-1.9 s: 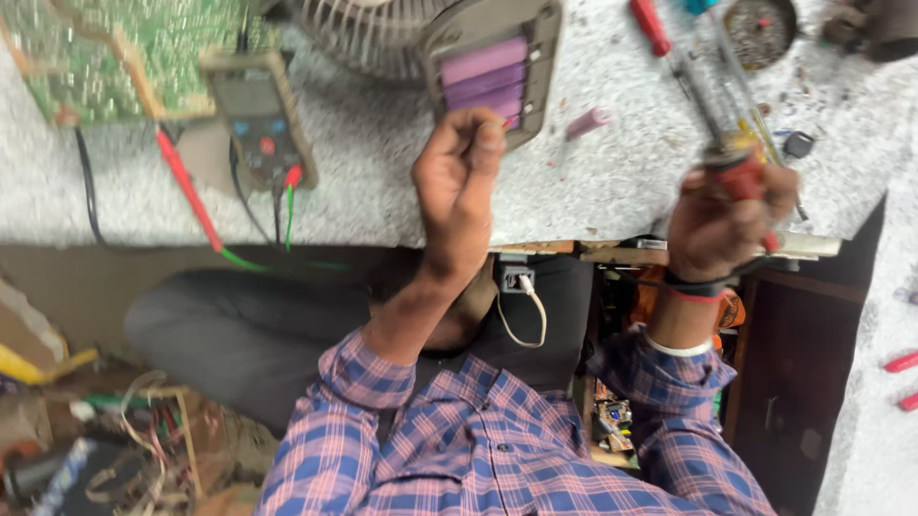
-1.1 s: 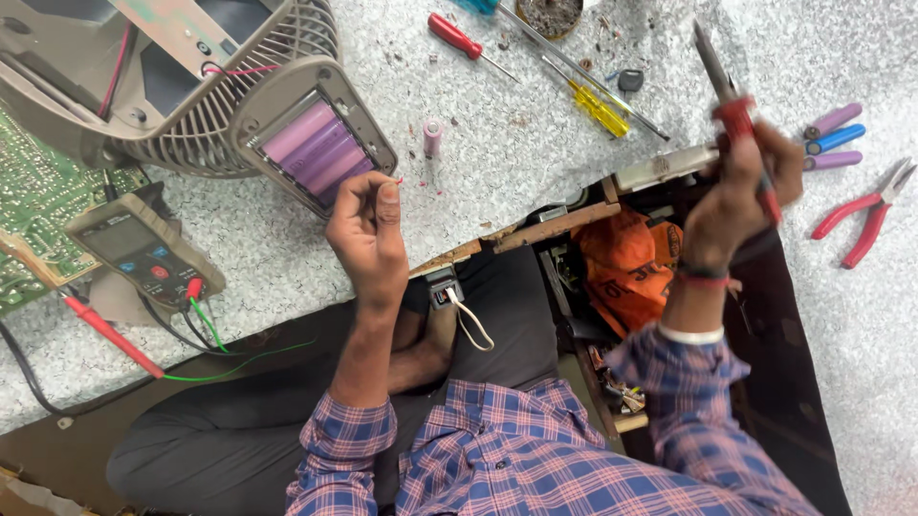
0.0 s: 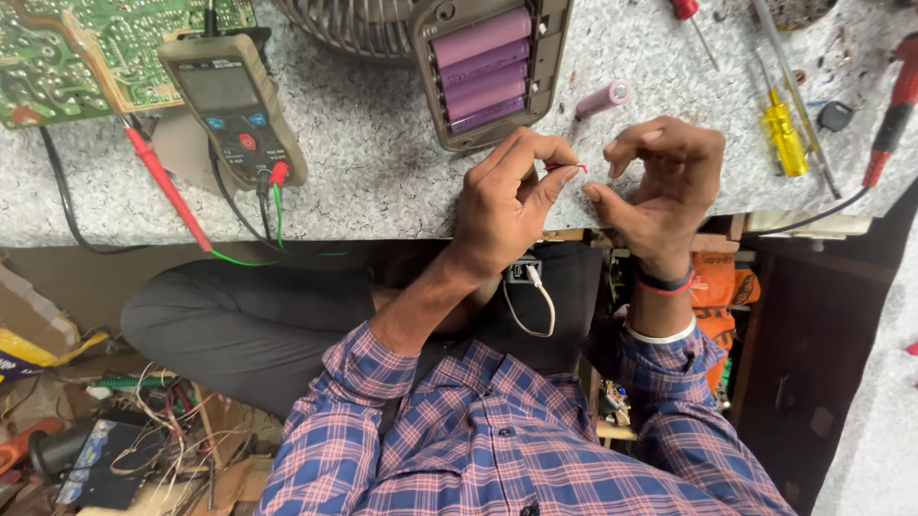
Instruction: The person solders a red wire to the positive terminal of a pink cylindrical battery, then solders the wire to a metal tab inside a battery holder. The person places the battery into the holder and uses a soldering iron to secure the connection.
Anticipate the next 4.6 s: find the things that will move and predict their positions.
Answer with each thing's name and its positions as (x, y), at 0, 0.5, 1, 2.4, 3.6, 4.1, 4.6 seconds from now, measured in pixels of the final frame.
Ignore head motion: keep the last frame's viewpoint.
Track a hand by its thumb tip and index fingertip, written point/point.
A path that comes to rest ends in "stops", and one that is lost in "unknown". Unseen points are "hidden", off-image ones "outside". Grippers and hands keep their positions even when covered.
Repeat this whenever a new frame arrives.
short red wire: (581, 168) (583, 179) (584, 186) (597, 168) (584, 178) stops
left hand: (577, 169)/(567, 155) (580, 181)/(575, 167) (586, 189)/(576, 172) (568, 173)/(570, 157) (578, 176)/(567, 167) (575, 172)/(565, 164) (574, 169)/(561, 164)
right hand: (587, 179)/(655, 138) (580, 184)/(647, 162) (580, 188)/(632, 171) (622, 163)/(689, 141) (596, 171)/(632, 155) (578, 179)/(591, 174) (585, 169)/(595, 171)

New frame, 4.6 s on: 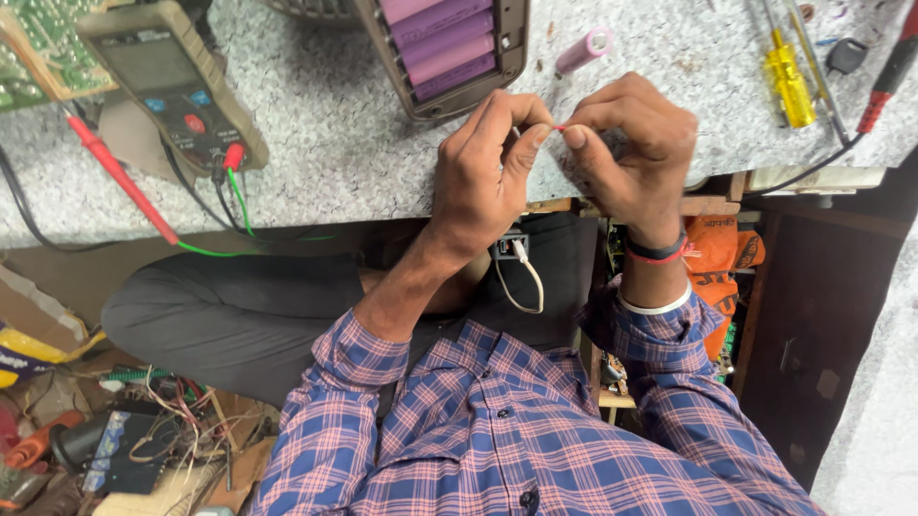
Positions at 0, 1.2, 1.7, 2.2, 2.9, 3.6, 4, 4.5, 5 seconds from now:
short red wire: (559, 128) hidden (686, 8) stops
small red screwdriver: hidden hidden hidden (889, 101) (915, 123) (773, 96) (741, 98) (737, 96) (737, 80)
round flux tin: hidden hidden hidden outside outside (638, 107) stops
left hand: (550, 124)/(535, 120) (573, 133)/(553, 131) (611, 133)/(595, 123) outside (769, 50)/outside (633, 154)/(646, 36) (629, 154)/(640, 50) stops

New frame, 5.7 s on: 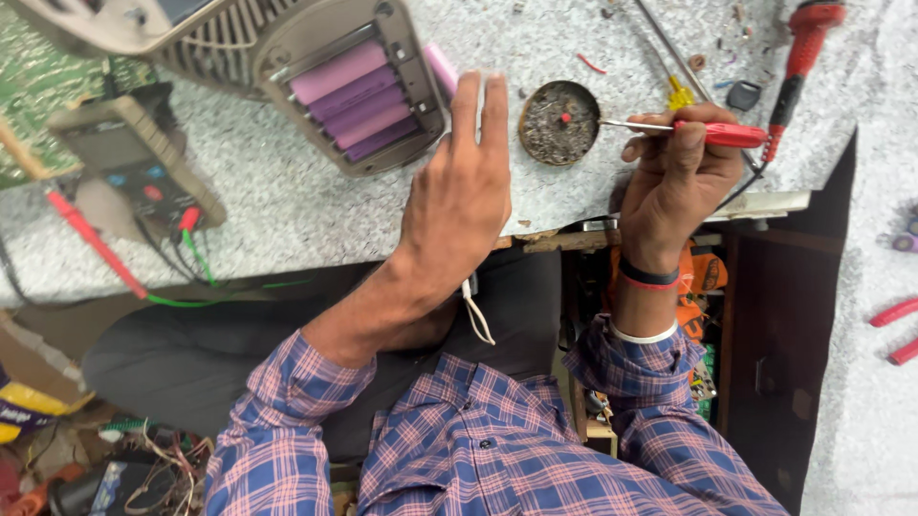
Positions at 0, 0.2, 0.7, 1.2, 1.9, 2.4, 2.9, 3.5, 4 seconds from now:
pink cylindrical battery: (442, 70) (448, 77) (467, 141) (522, 181) (496, 157) (494, 158) (493, 158) (493, 159) (489, 165)
small red screwdriver: (703, 133) (707, 137) (713, 142) (725, 131) (619, 166) (596, 175) (590, 193) (586, 240) (634, 83)
left hand: (482, 155)/(489, 78) (468, 151)/(476, 99) (514, 180)/(486, 148) (516, 208)/(522, 168) (498, 179)/(484, 151) (499, 173)/(486, 153) (501, 173)/(484, 156) (499, 177)/(485, 158) (494, 188)/(474, 148)
right hand: (697, 129)/(690, 113) (699, 130)/(686, 118) (704, 130)/(691, 115) (737, 123)/(718, 105) (619, 160)/(622, 142) (595, 183)/(610, 156) (575, 188)/(604, 176) (574, 201)/(578, 209) (695, 144)/(674, 121)

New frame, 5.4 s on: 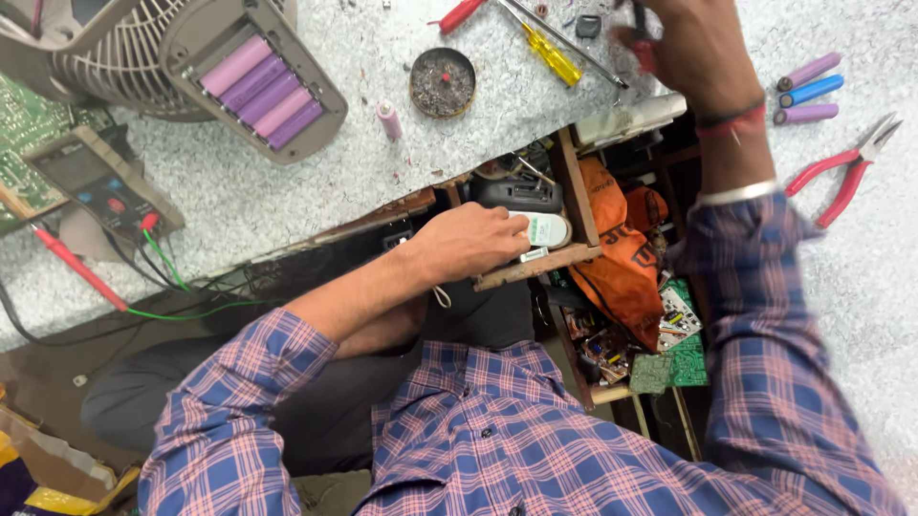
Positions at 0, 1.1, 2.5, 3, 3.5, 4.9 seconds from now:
red soldering iron: (643, 40) (755, 155) (656, 103) (651, 94) (647, 95) (634, 137)
solder wire spool: hidden (527, 170) hidden hidden hidden (392, 142)
left hand: (504, 251)/(510, 243) (520, 162)/(535, 150) (596, 27)/(586, 29) (599, 26)/(589, 30) (609, 19)/(600, 22) (385, 101)/(417, 117)
right hand: (620, 29)/(626, 9) (793, 172)/(777, 147) (650, 126)/(657, 93) (652, 114)/(662, 82) (643, 115)/(654, 88) (687, 170)/(666, 120)

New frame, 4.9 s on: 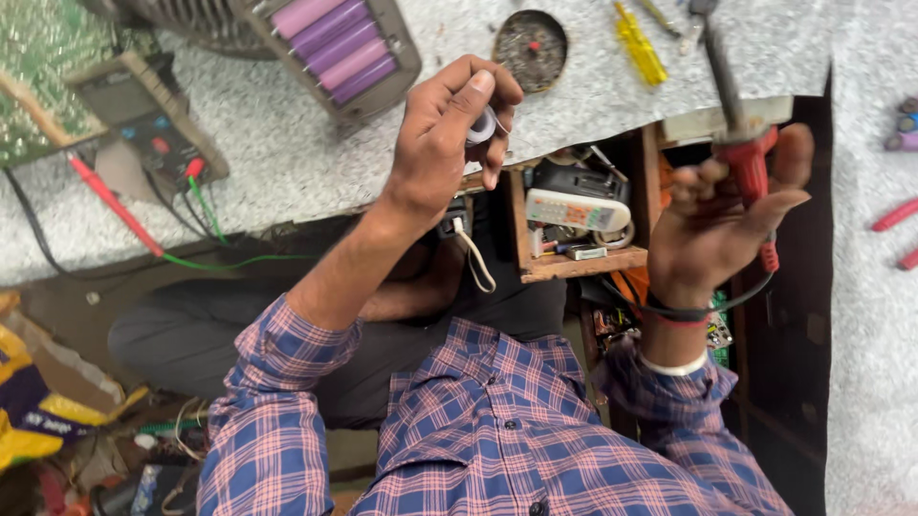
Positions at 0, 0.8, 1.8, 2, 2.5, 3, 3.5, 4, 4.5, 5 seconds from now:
red soldering iron: (744, 155) (596, 83) (640, 114) (633, 110) (610, 120) (613, 120) (605, 130) (589, 132) stops
solder wire spool: (482, 126) (409, 162) (429, 122) (424, 119) (423, 115) (428, 117) (431, 118) (440, 121) stops
left hand: (484, 79)/(514, 102) (451, 141)/(446, 140) (453, 99)/(456, 106) (442, 92)/(445, 104) (441, 93)/(446, 103) (449, 94)/(450, 103) (452, 90)/(452, 101) (466, 94)/(460, 101) stops
right hand: (803, 204)/(789, 142) (603, 117)/(590, 120) (677, 118)/(680, 116) (661, 115)/(672, 108) (636, 139)/(646, 122) (636, 130)/(646, 117) (618, 148)/(623, 133) (591, 162)/(597, 136) (591, 162)/(592, 139) (580, 165)/(583, 146)

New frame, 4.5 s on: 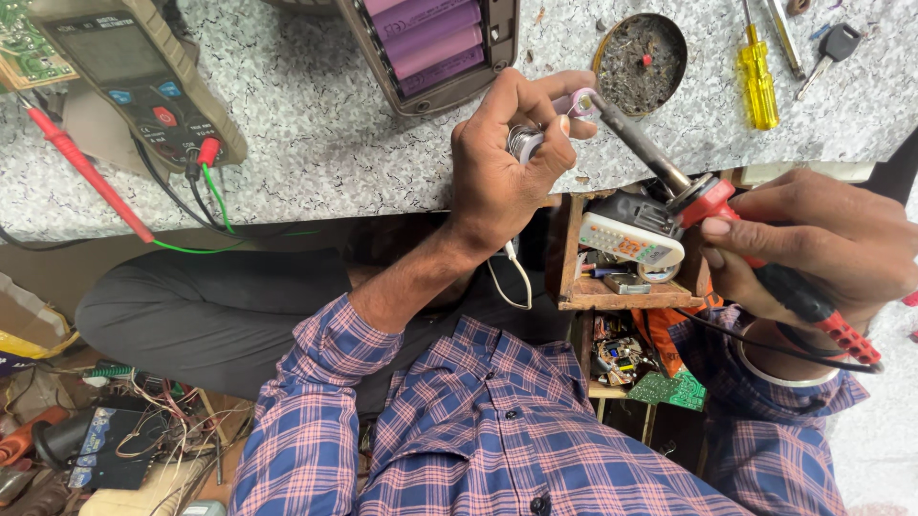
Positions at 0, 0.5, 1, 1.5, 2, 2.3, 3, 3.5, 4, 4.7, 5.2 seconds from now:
right hand: (697, 233)/(712, 215) (684, 235)/(703, 223) (688, 242)/(701, 231) (684, 240)/(700, 227) (699, 245)/(710, 225) (701, 243)/(711, 222) (709, 239)/(720, 217) (703, 242)/(715, 218) (710, 238)/(721, 216) (696, 241)/(711, 222) (697, 238)/(714, 221)

